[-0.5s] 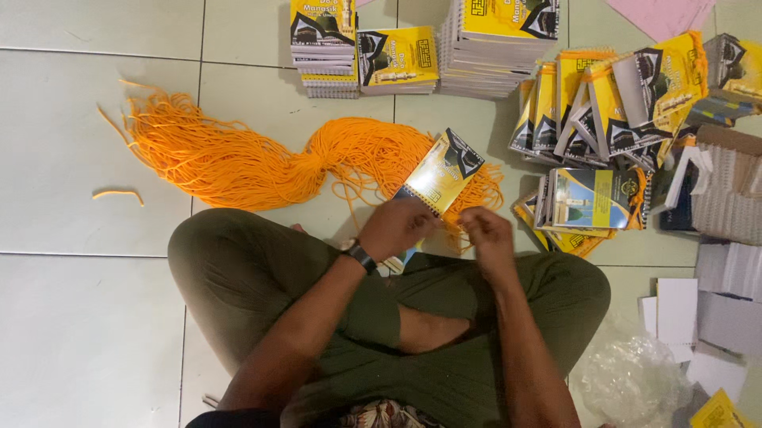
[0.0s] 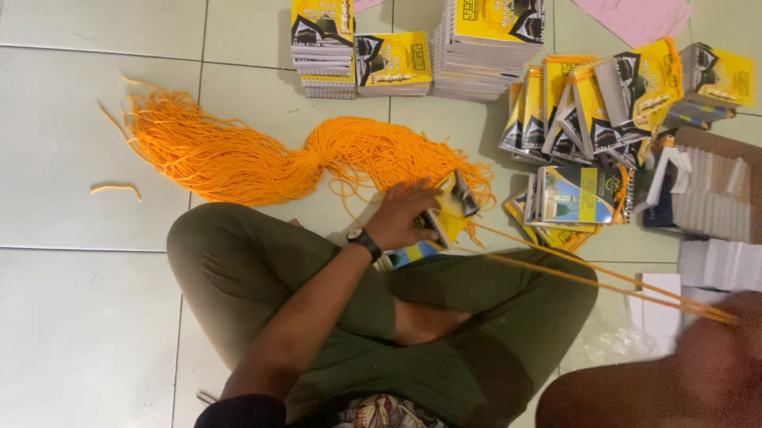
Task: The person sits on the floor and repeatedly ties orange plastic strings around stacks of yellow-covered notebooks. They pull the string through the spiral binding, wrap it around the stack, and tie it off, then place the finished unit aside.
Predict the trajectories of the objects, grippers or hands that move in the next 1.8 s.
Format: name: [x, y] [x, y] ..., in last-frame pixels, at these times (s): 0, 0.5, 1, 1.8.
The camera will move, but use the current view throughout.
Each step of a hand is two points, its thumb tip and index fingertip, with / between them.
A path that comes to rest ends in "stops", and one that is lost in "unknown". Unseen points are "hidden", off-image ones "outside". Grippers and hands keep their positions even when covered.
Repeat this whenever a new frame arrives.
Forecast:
spiral notebook with yellow, blue and black cover: [436, 221] [403, 216] [350, 270] [303, 271]
single orange string: [595, 276] [493, 262] [381, 246] [417, 264]
left hand: [438, 238]/[441, 210] [415, 202]/[404, 171] [345, 275]/[371, 247] [309, 237]/[306, 198]

